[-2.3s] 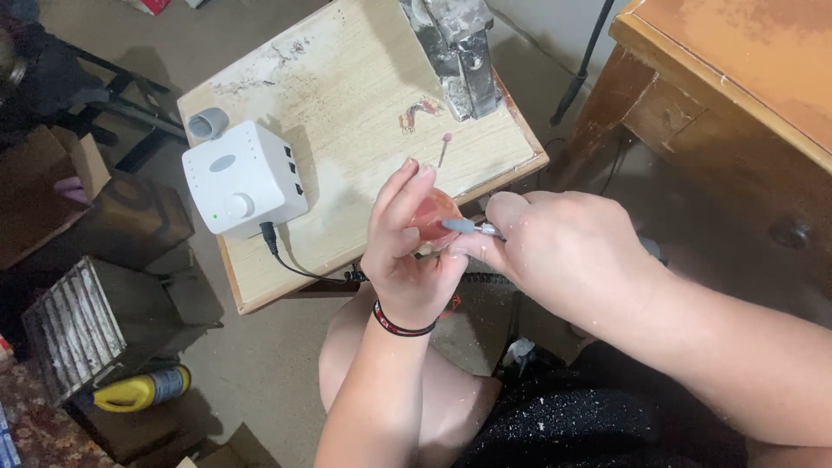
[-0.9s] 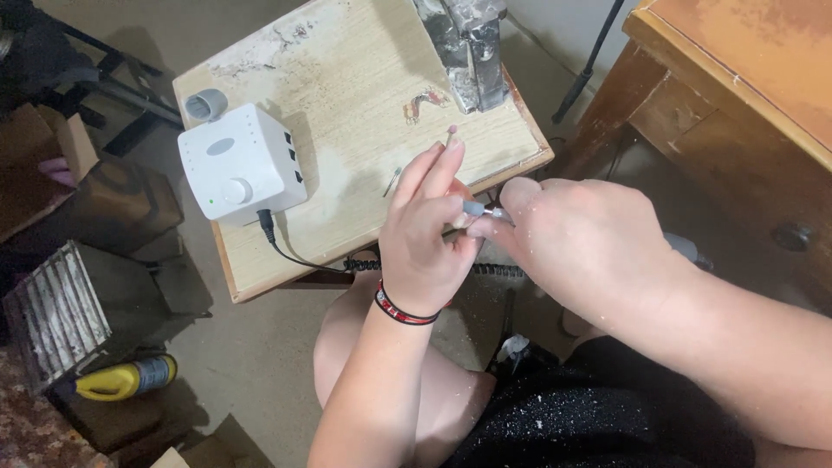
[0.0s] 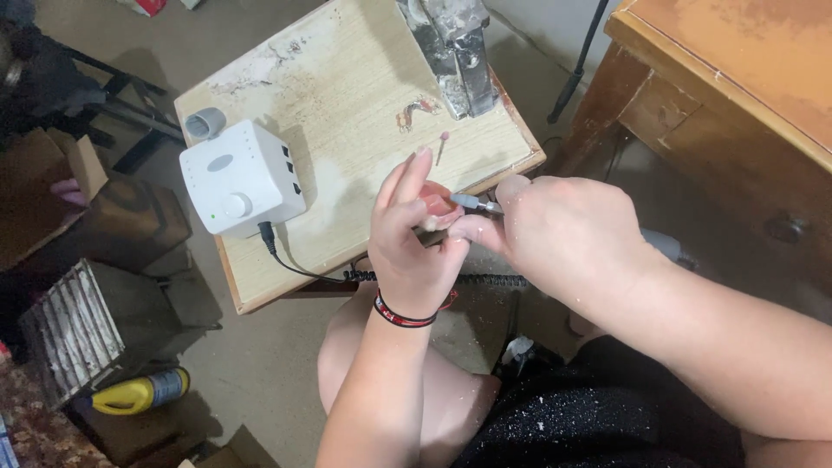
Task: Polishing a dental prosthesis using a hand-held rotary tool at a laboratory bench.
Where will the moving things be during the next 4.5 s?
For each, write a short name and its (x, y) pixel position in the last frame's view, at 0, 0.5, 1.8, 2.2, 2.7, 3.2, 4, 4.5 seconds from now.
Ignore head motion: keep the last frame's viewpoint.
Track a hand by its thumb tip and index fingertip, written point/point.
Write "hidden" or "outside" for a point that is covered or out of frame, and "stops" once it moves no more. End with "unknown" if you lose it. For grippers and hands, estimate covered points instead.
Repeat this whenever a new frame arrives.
pink upper denture: (439, 207) (438, 216) (448, 229) (449, 224) (448, 221) (450, 219) (456, 224) (437, 232)
gray rotary handpiece: (493, 207) (476, 242) (501, 241) (498, 242) (497, 241) (500, 240) (508, 231) (516, 234)
left hand: (459, 206)/(431, 210) (477, 258)/(413, 228) (465, 251)/(417, 239) (472, 248)/(420, 234) (470, 237)/(414, 233) (476, 238)/(426, 233) (481, 245)/(448, 245) (451, 253)/(401, 225)
right hand: (458, 233)/(530, 223) (446, 256)/(511, 239) (466, 285)/(546, 243) (462, 280)/(531, 244) (457, 279)/(533, 246) (463, 267)/(535, 246) (465, 272)/(549, 246) (476, 274)/(550, 235)

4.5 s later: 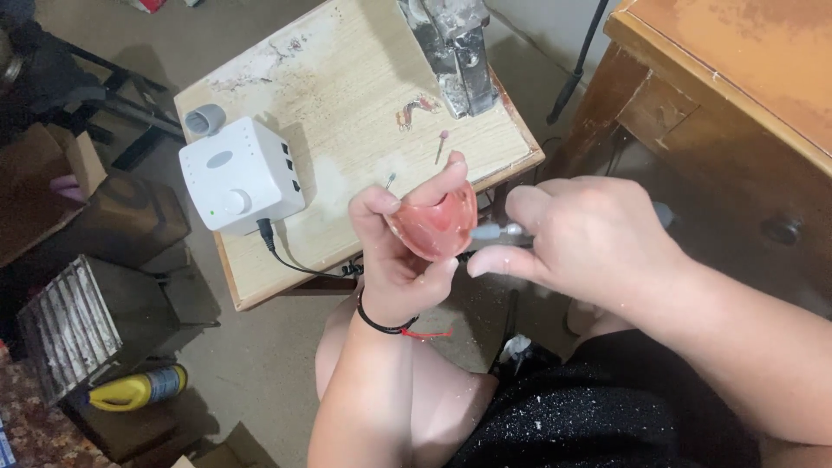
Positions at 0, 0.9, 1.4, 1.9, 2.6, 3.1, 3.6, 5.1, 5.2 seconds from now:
pink upper denture: (435, 226) (448, 234) (450, 234) (449, 238) (443, 226) (438, 239) (444, 240) (442, 226) (440, 228)
gray rotary handpiece: (515, 230) (524, 195) (526, 201) (526, 211) (521, 208) (530, 218) (515, 236) (514, 234) (522, 220)
left hand: (449, 248)/(400, 219) (452, 264)/(419, 209) (451, 265)/(421, 203) (449, 269)/(419, 201) (447, 261)/(414, 188) (422, 281)/(432, 182) (426, 281)/(447, 182) (426, 267)/(437, 171) (420, 268)/(434, 169)
right hand: (474, 270)/(549, 232) (477, 272)/(560, 202) (475, 271)/(565, 209) (475, 276)/(564, 217) (475, 264)/(554, 214) (494, 262)/(563, 207) (486, 270)/(547, 219) (482, 257)/(539, 228) (486, 262)/(545, 223)

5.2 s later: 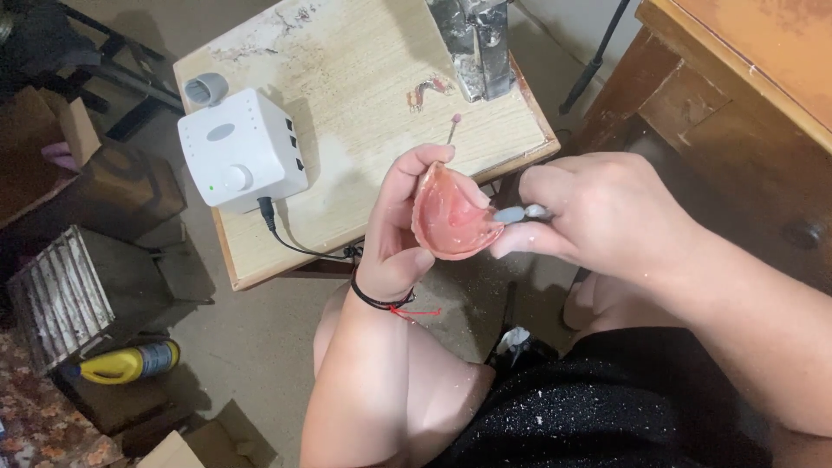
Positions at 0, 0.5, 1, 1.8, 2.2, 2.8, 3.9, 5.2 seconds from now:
pink upper denture: (454, 216) (462, 216) (465, 215) (466, 214) (463, 213) (462, 213) (467, 215) (475, 219)
gray rotary handpiece: (536, 212) (534, 212) (529, 218) (528, 221) (531, 216) (529, 218) (527, 215) (532, 195)
left hand: (432, 257)/(450, 154) (449, 246)/(460, 155) (448, 237)/(471, 156) (451, 238)/(469, 156) (450, 240)/(467, 156) (446, 239)/(466, 154) (458, 239)/(464, 161) (469, 236)/(487, 158)
right hand: (496, 254)/(559, 216) (507, 260)/(547, 215) (505, 258)/(542, 224) (502, 257)/(548, 226) (503, 255)/(551, 224) (503, 257)/(550, 225) (503, 246)/(553, 216) (497, 257)/(547, 200)

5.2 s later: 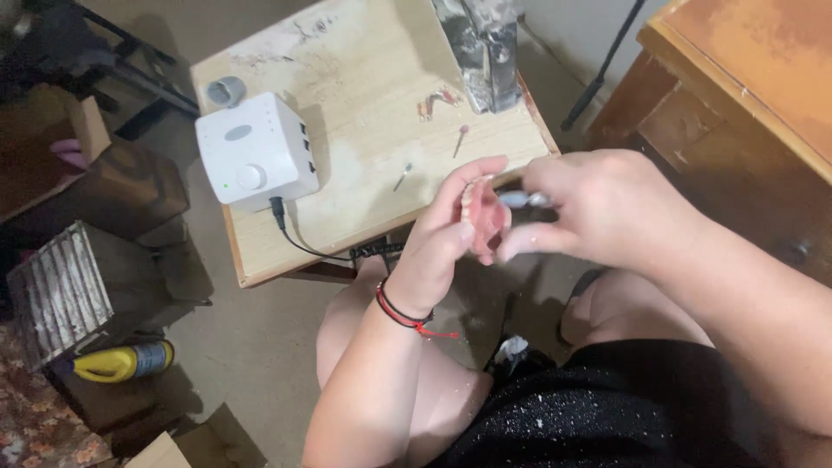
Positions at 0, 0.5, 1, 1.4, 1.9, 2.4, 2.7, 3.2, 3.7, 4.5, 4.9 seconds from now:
pink upper denture: (485, 218) (457, 221) (462, 213) (464, 213) (460, 219) (462, 228) (462, 228) (467, 221) (469, 225) stops
gray rotary handpiece: (538, 199) (511, 220) (505, 223) (506, 221) (510, 213) (514, 216) (516, 215) (516, 210) (519, 209) (505, 224) (506, 220)
left hand: (479, 233)/(498, 162) (428, 219)/(477, 178) (440, 206)/(484, 180) (440, 210)/(481, 178) (441, 232)/(473, 177) (443, 240)/(471, 188) (435, 242)/(472, 189) (448, 232)/(482, 186) (451, 229)/(487, 189) (453, 200)/(494, 193) (451, 200)/(496, 192)
right hand: (503, 257)/(552, 205) (475, 255)/(541, 221) (467, 252)/(542, 221) (471, 248)/(541, 222) (472, 249)/(544, 225) (477, 250)/(545, 227) (478, 251)/(545, 226) (475, 250)/(548, 222) (481, 254)/(557, 214) (478, 263)/(528, 209) (479, 272)/(528, 206)

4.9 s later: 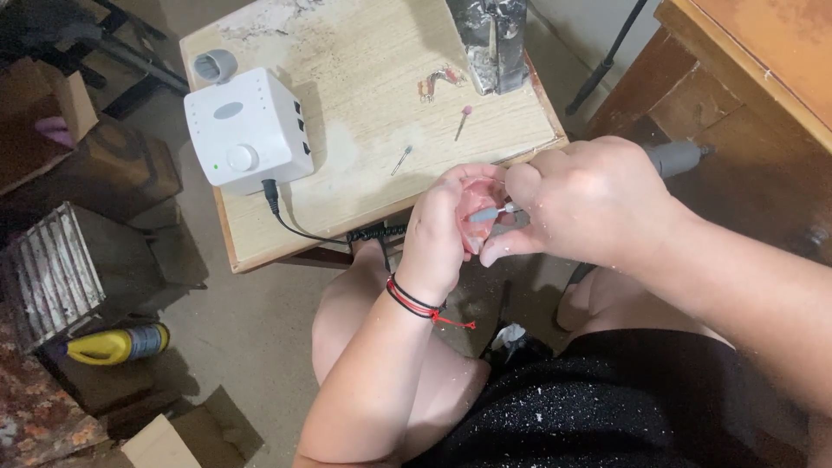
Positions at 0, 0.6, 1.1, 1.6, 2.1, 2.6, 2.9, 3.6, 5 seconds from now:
pink upper denture: (478, 211) (468, 200) (476, 203) (479, 204) (473, 199) (464, 209) (459, 209) (427, 177) (374, 165)
gray rotary handpiece: (511, 208) (508, 220) (506, 203) (509, 224) (507, 212) (514, 198) (511, 205) (522, 186) (391, 89)
left hand: (455, 187)/(501, 179) (445, 176)/(493, 171) (452, 185)/(492, 174) (456, 185)/(497, 175) (446, 194)/(486, 161) (432, 212)/(480, 167) (424, 206)/(474, 169) (432, 174)/(441, 142) (303, 138)/(277, 96)
right hand: (482, 262)/(534, 194) (476, 253)/(542, 211) (473, 248)/(540, 198) (478, 250)/(542, 212) (473, 237)/(538, 211) (480, 237)/(537, 205) (477, 243)/(535, 211) (492, 219)/(542, 196) (408, 99)/(392, 73)

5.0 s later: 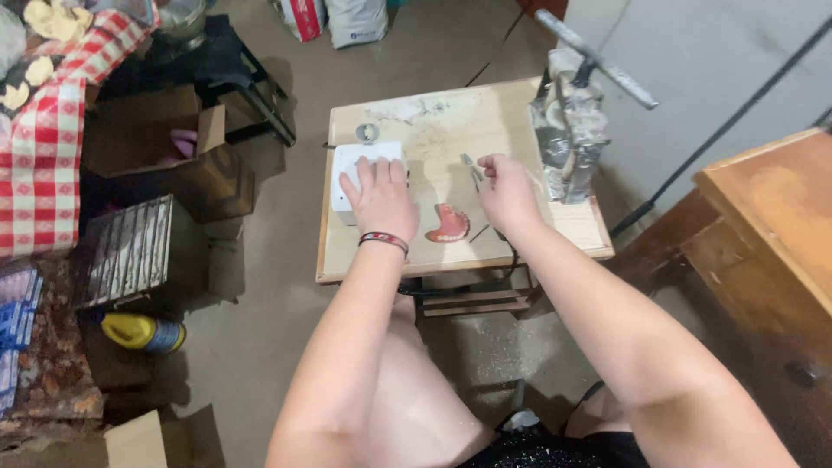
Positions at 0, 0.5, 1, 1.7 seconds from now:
gray rotary handpiece: (478, 179) (520, 228) stops
left hand: (410, 195)/(403, 163) (611, 248)/(613, 238) (671, 273)/(672, 258) (692, 346)/(692, 271)
right hand: (490, 189)/(482, 168) (684, 306)/(702, 248) outside/(763, 280) outside

